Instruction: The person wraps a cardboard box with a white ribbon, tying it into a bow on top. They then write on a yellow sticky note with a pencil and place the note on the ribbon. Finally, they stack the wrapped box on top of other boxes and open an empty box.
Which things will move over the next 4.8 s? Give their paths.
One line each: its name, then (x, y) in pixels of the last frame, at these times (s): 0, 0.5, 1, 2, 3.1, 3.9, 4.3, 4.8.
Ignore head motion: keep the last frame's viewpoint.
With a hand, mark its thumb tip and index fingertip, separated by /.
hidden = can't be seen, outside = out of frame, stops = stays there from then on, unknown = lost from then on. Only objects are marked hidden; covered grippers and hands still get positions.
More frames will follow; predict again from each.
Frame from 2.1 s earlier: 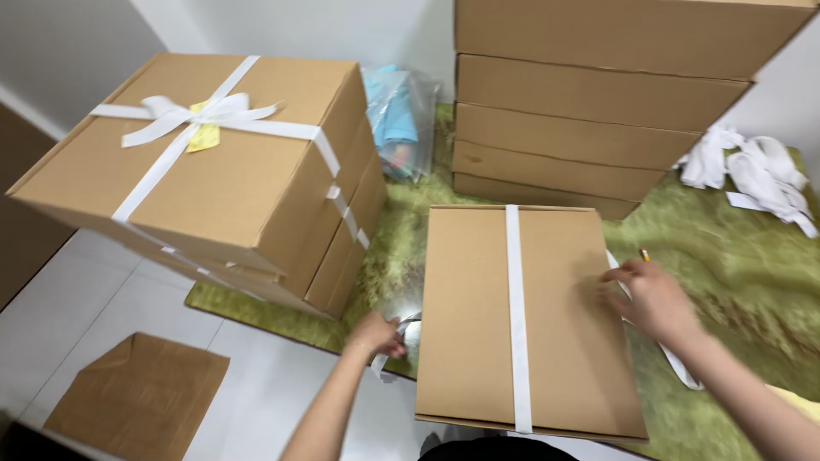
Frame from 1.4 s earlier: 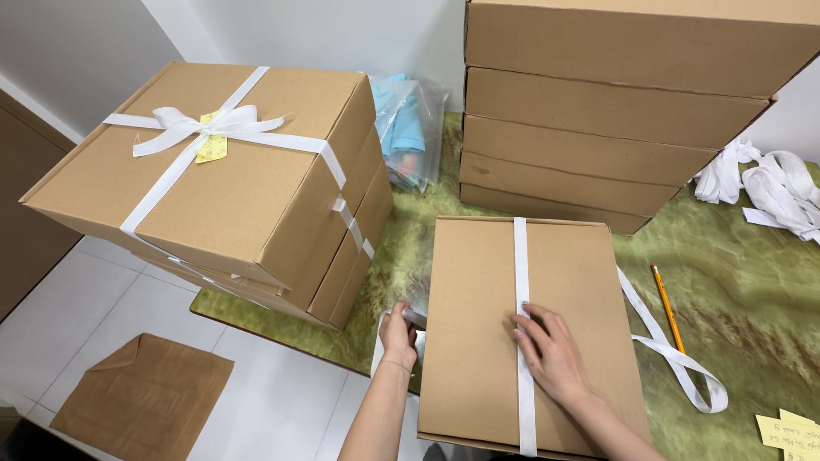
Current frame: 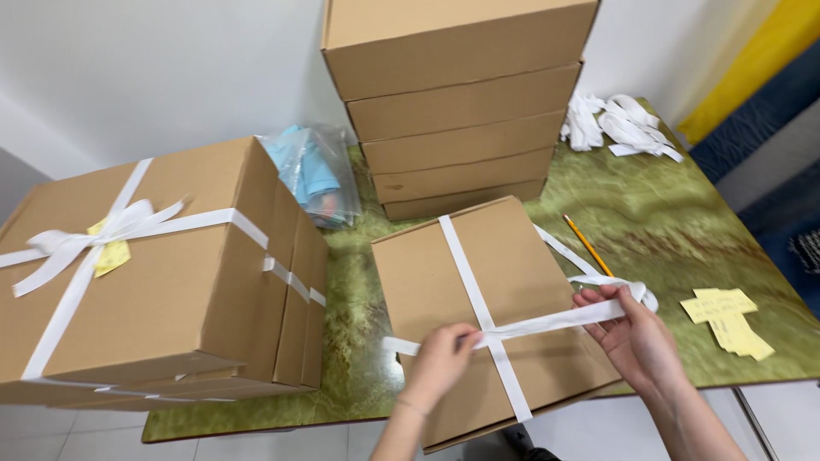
long white ribbon: (495, 334) (499, 347) (482, 307) (477, 290) (477, 289) (466, 317) (472, 301) (472, 297)
left hand: (479, 335)/(482, 340) (434, 322)/(427, 308) (455, 319)/(456, 326) (463, 293)/(452, 305) (464, 291)/(453, 303) (452, 276)/(444, 276) (555, 307)/(528, 278) (552, 308)/(526, 276)
right hand: (624, 286)/(604, 291) (558, 306)/(526, 291) (540, 304)/(519, 291) (486, 285)/(480, 282) (519, 272)/(521, 273) (689, 237)/(700, 239) (674, 209)/(688, 213) (616, 286)/(630, 276)

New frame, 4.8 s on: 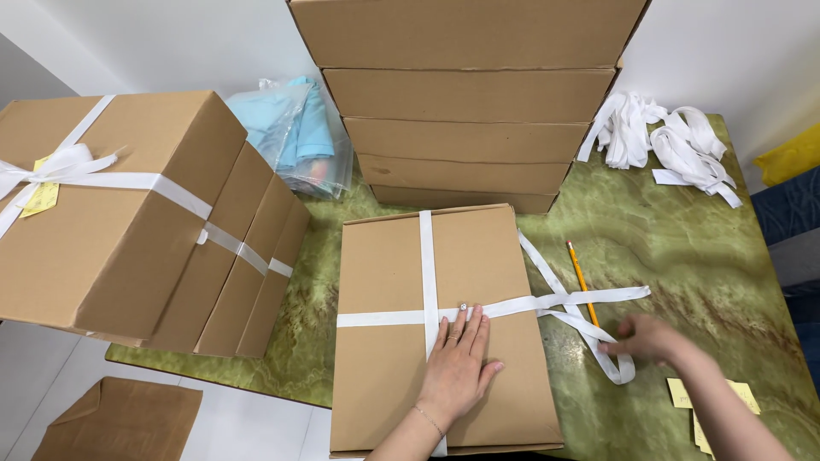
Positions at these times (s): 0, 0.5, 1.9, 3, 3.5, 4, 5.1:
long white ribbon: (432, 316) (432, 318) (430, 320) (436, 320) (463, 327) (444, 315) (430, 321)
left hand: (502, 361)/(486, 317) (505, 363)/(485, 317) (628, 294)/(629, 276) (473, 324)/(478, 320) (503, 282)/(507, 282) (446, 306)/(455, 307) (443, 304)/(454, 304)
right hand: (599, 345)/(621, 337) (706, 311)/(722, 319) (575, 305)/(570, 305) (652, 207)/(644, 265) (535, 283)/(527, 283) (531, 323)/(527, 313) (536, 327)/(532, 321)

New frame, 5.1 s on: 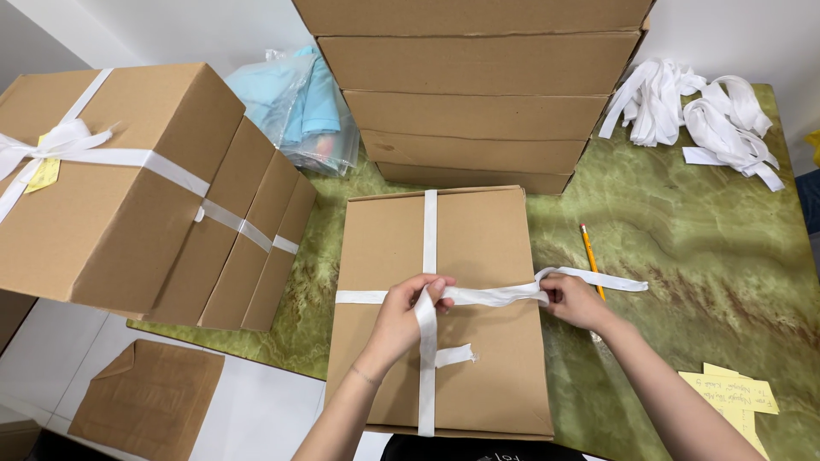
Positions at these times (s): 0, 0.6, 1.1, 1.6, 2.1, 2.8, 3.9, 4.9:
long white ribbon: (433, 298) (431, 294) (424, 296) (443, 309) (462, 307) (412, 308) (422, 325) (421, 316)
left hand: (443, 282)/(455, 282) (418, 253)/(432, 249) (368, 284)/(383, 277) (448, 263)/(459, 304) (462, 319)/(459, 341) (489, 350)/(459, 364) (408, 362)/(409, 363) (342, 334)/(339, 335)
right hand: (543, 308)/(540, 301) (555, 284)/(549, 270) (508, 301)/(494, 296) (454, 302)/(456, 310) (552, 318)/(561, 327) (527, 330)/(524, 339) (482, 332)/(485, 342) (465, 330)/(470, 335)

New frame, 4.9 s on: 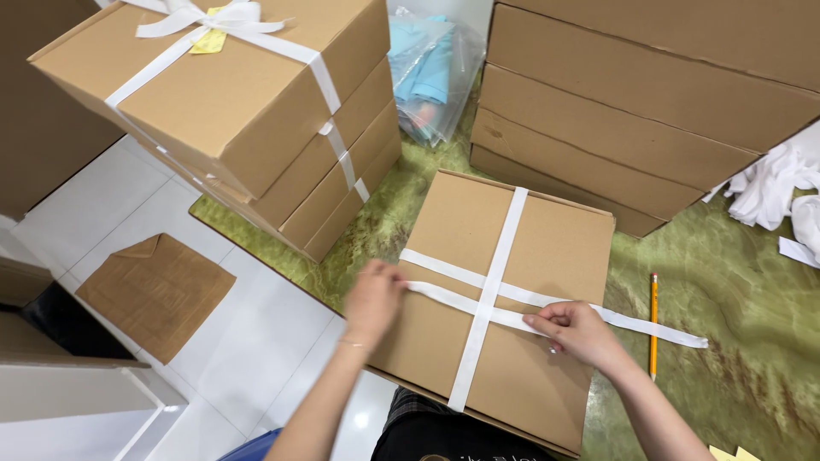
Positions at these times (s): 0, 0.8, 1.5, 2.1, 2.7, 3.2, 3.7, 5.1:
long white ribbon: (488, 297) (489, 296) (496, 286) (488, 284) (481, 285) (482, 285) (483, 282) (457, 243)
left hand: (405, 286)/(401, 286) (379, 284)/(384, 306) (383, 248)/(389, 255) (370, 250)/(386, 275) (364, 247)/(378, 267) (366, 251)/(375, 264) (383, 248)/(378, 266) (443, 124)/(473, 131)
right hand: (530, 323)/(531, 330) (621, 315)/(601, 335) (628, 327)/(630, 331) (611, 335)/(619, 353) (612, 328)/(608, 338) (628, 314)/(625, 319) (609, 309)/(608, 321) (628, 205)/(633, 196)

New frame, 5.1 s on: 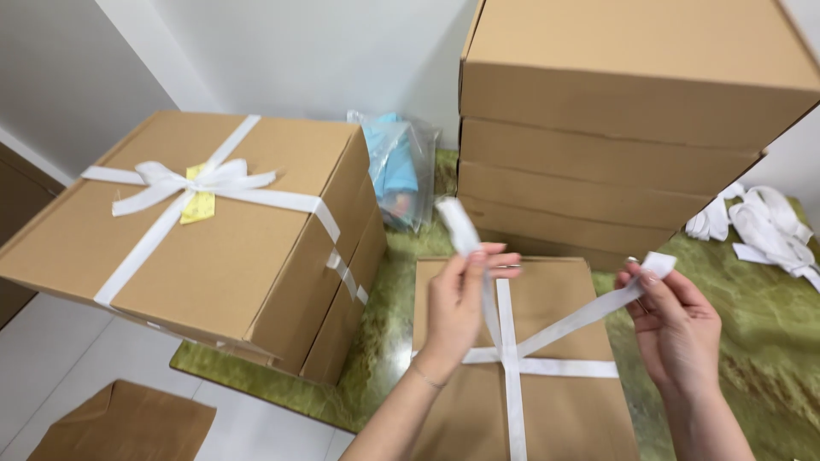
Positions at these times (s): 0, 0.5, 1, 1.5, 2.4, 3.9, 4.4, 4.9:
left hand: (479, 257)/(501, 252) (497, 231)/(523, 236) (359, 356)/(361, 351) (422, 391)/(397, 383) (377, 384)/(375, 390) (378, 356)/(380, 365) (378, 356)/(383, 362) (396, 298)/(393, 306)
right hand: (646, 280)/(646, 270) (614, 246)/(612, 236) (708, 376)/(703, 375) (647, 365)/(646, 367) (616, 350)/(624, 361) (617, 364)/(618, 376) (622, 370)/(623, 383) (650, 329)/(661, 331)

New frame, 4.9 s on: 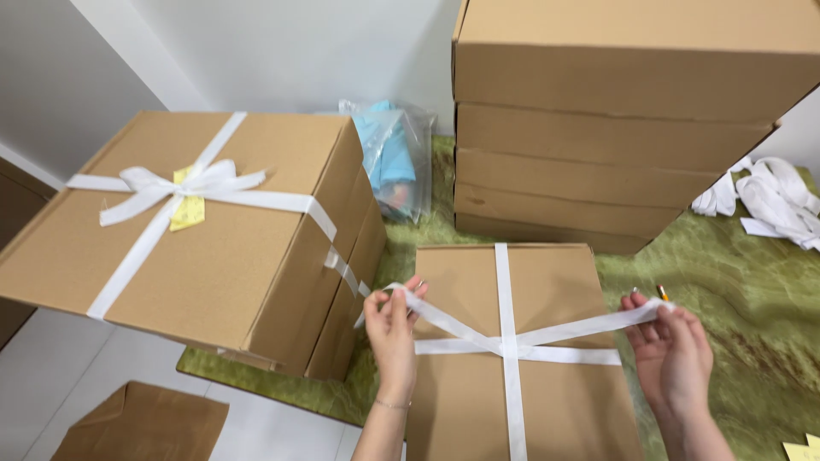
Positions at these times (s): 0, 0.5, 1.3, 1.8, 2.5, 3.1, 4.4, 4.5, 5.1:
left hand: (396, 293)/(393, 301) (514, 200)/(501, 197) (528, 296)/(502, 290) (502, 324)/(515, 326) (459, 314)/(463, 317) (344, 361)/(356, 347) (408, 352)/(421, 366) (411, 345)/(420, 358) (426, 332)/(404, 318)
right hand: (657, 311)/(668, 313) (601, 216)/(593, 202) (534, 307)/(522, 314) (536, 356)/(537, 366) (579, 332)/(569, 323) (737, 375)/(731, 375) (607, 390)/(599, 384) (613, 388)/(600, 386) (616, 387)/(621, 387)

